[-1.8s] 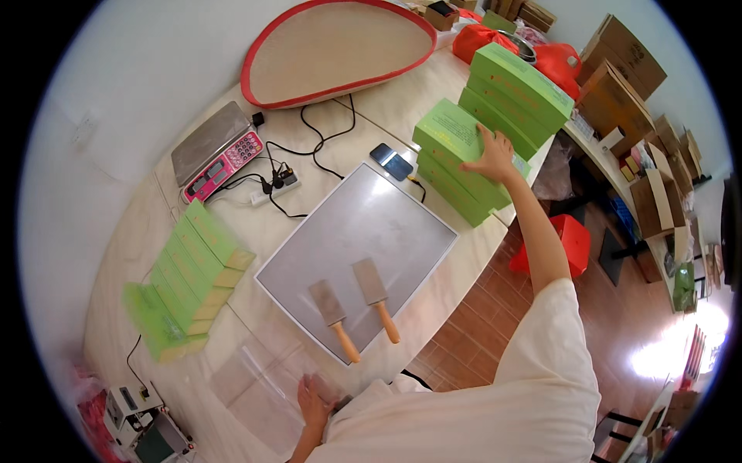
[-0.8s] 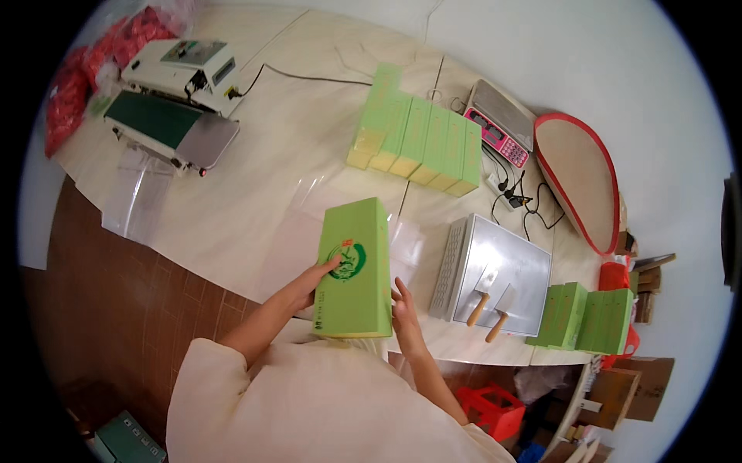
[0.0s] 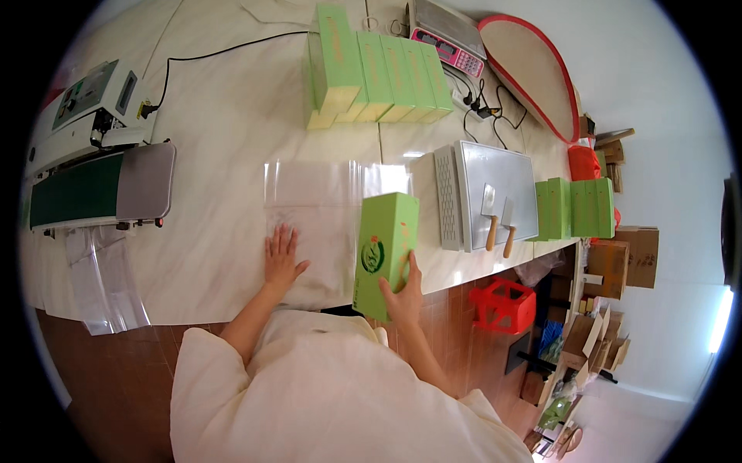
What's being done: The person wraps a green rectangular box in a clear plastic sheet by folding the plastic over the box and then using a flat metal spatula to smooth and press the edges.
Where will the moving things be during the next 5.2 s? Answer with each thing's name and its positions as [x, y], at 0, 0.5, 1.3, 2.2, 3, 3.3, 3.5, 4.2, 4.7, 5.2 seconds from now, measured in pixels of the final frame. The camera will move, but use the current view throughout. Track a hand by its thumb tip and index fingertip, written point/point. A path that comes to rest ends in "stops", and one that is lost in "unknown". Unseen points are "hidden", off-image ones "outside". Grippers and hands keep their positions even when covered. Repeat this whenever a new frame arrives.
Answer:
green rectangular box: [386, 252] [349, 223] [360, 226] [361, 231] [361, 231] [361, 231] [361, 231] [361, 231] [359, 226] [359, 220]
left hand: [307, 263]/[294, 229] [303, 260]/[281, 230] [298, 247]/[291, 217] [321, 244]/[299, 207] [331, 194]/[316, 161] [364, 173]/[354, 140] [346, 200]/[328, 172] [352, 218]/[335, 205] stops
right hand: [381, 282]/[414, 253] [338, 254]/[364, 220] [346, 254]/[376, 222] [294, 282]/[334, 245] [334, 295]/[341, 298] [355, 293]/[356, 301] [357, 292]/[357, 301] [375, 268]/[376, 260] [374, 263]/[371, 254] [369, 256]/[378, 243]

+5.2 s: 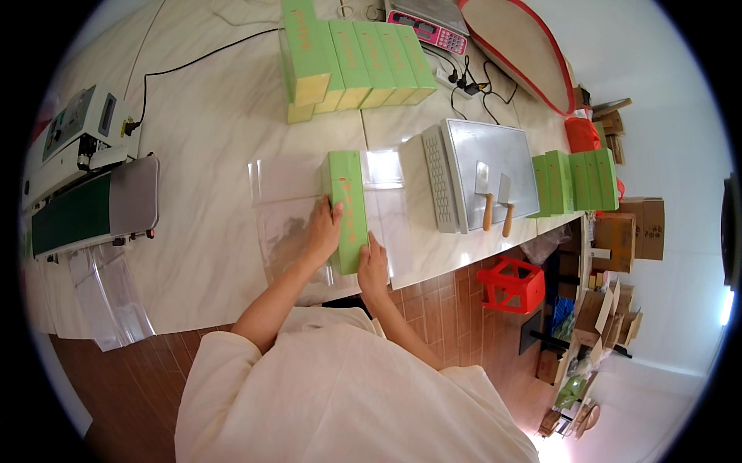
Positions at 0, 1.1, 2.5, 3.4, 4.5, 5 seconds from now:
green rectangular box: [347, 211] [342, 263] [358, 250] [349, 230] [347, 232] [341, 234]
clear plastic sheet: [325, 220] [329, 223] [348, 229] [343, 239] stops
left hand: [339, 204]/[325, 194] [267, 213]/[284, 225] [320, 226]/[329, 215] [317, 246]/[329, 231] [303, 241]/[313, 227] [223, 224]/[225, 225]
right hand: [362, 246]/[371, 232] [367, 284]/[334, 271] [362, 271]/[332, 263] [353, 249]/[339, 225] [360, 248]/[350, 223] [362, 247]/[351, 225]

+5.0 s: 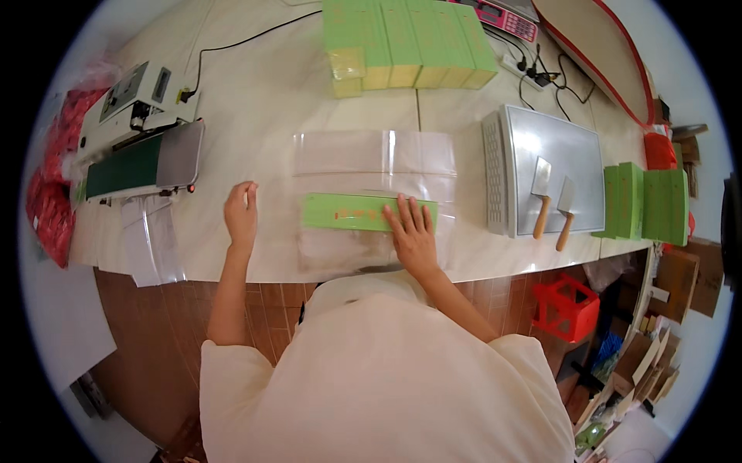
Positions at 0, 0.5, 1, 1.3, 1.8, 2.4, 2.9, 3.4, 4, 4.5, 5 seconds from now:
left hand: [259, 189]/[262, 190] [298, 194]/[303, 200] [314, 199]/[309, 183] [354, 229]/[364, 210] [357, 244]/[365, 209] [355, 235]/[354, 228] [357, 231]/[361, 222] [356, 233]/[361, 216] [353, 231]/[357, 221] [357, 232]/[359, 223] [358, 226]/[354, 220]
right hand: [398, 231]/[386, 206] [400, 231]/[388, 206] [399, 232]/[386, 206] [396, 235]/[399, 204] [437, 240]/[440, 237] [406, 224]/[400, 196] [403, 233]/[379, 205] [440, 230]/[456, 223] [443, 215]/[440, 218] [430, 233]/[449, 220] [453, 233]/[454, 228]

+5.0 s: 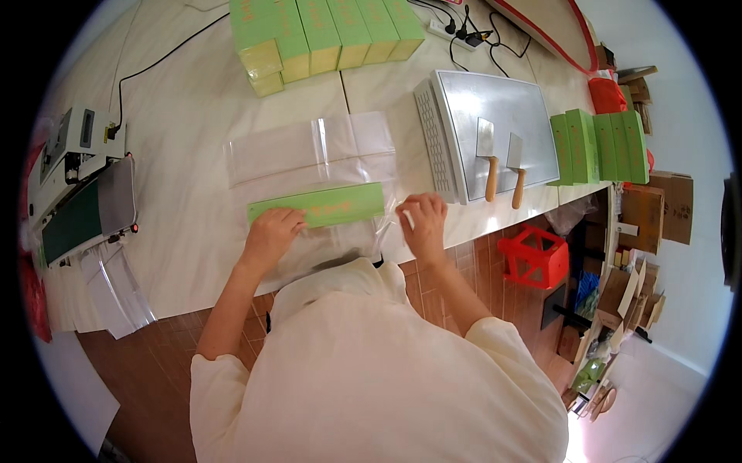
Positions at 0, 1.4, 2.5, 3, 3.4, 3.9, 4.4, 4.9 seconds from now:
left hand: [303, 226]/[298, 220] [302, 217]/[299, 215] [265, 227]/[260, 226] [264, 225]/[260, 221] stops
right hand: [402, 213]/[402, 208] [357, 215]/[357, 194] [372, 212]/[373, 205] [377, 208]/[378, 203] [372, 192]/[377, 187] [372, 189]/[376, 186] [371, 186]/[378, 183] [368, 205]/[347, 169]

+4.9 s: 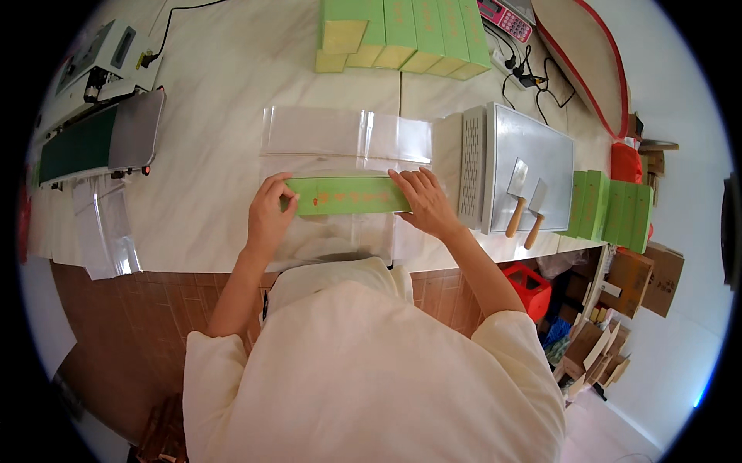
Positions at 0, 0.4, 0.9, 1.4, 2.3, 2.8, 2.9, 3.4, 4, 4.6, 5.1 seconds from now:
left hand: [293, 198]/[286, 196] [286, 197]/[279, 195] [294, 197]/[286, 195] [281, 190]/[274, 190] [272, 189]/[271, 194] [268, 186]/[269, 192] [268, 185]/[269, 192] [269, 186]/[270, 192] [236, 167]/[237, 164] [312, 195]/[309, 177] [302, 204]/[300, 195]
right hand: [398, 211]/[391, 172] [397, 211]/[385, 170] [354, 226]/[338, 197] [341, 211]/[321, 189] [332, 212]/[319, 192] [324, 211]/[316, 193] [324, 211]/[316, 193] [325, 211]/[314, 192] [337, 210]/[320, 191] [338, 206]/[333, 185] [343, 206]/[346, 188]

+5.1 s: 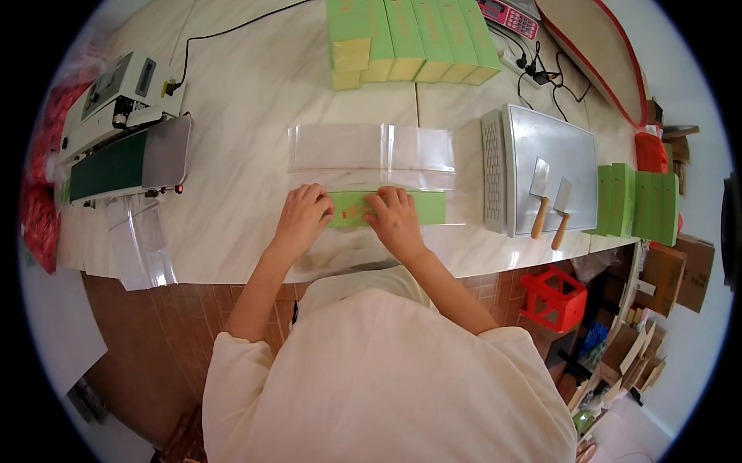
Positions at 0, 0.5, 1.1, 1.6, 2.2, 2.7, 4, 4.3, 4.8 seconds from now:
left hand: [329, 217]/[327, 208] [324, 219]/[327, 208] [325, 211]/[319, 208] [328, 213]/[319, 212] [326, 211]/[319, 209] [326, 208]/[320, 206] [330, 205]/[330, 190] stops
right hand: [369, 217]/[370, 200] [418, 226]/[419, 214] [436, 209]/[442, 207] [441, 218]/[447, 215] [440, 216]/[446, 215] [438, 213]/[445, 213] [349, 220]/[340, 206] [419, 202]/[420, 183] [534, 202]/[535, 207]

